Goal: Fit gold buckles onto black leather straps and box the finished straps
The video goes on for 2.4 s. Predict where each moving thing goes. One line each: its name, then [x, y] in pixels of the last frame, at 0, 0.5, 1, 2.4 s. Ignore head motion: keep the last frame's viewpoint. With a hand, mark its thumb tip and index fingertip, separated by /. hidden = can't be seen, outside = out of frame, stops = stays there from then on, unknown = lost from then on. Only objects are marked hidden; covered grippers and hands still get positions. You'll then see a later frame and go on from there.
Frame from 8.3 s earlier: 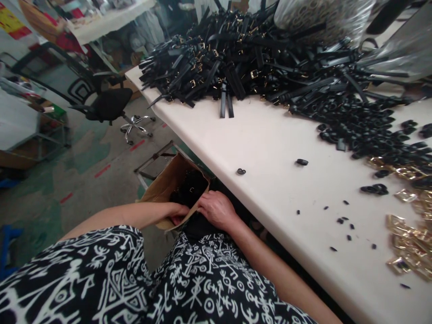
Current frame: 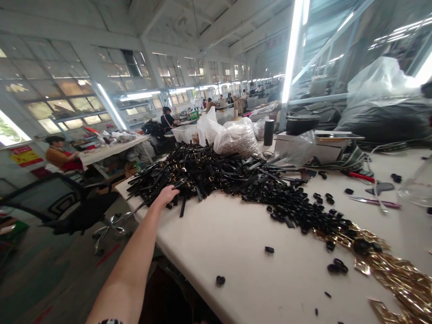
bunch of black straps with gold buckles: hidden [184, 204] [188, 198] [152, 264]
left hand: [179, 192]/[178, 195] [187, 202]/[183, 201] [180, 201]/[182, 198] [148, 289]/[145, 287]

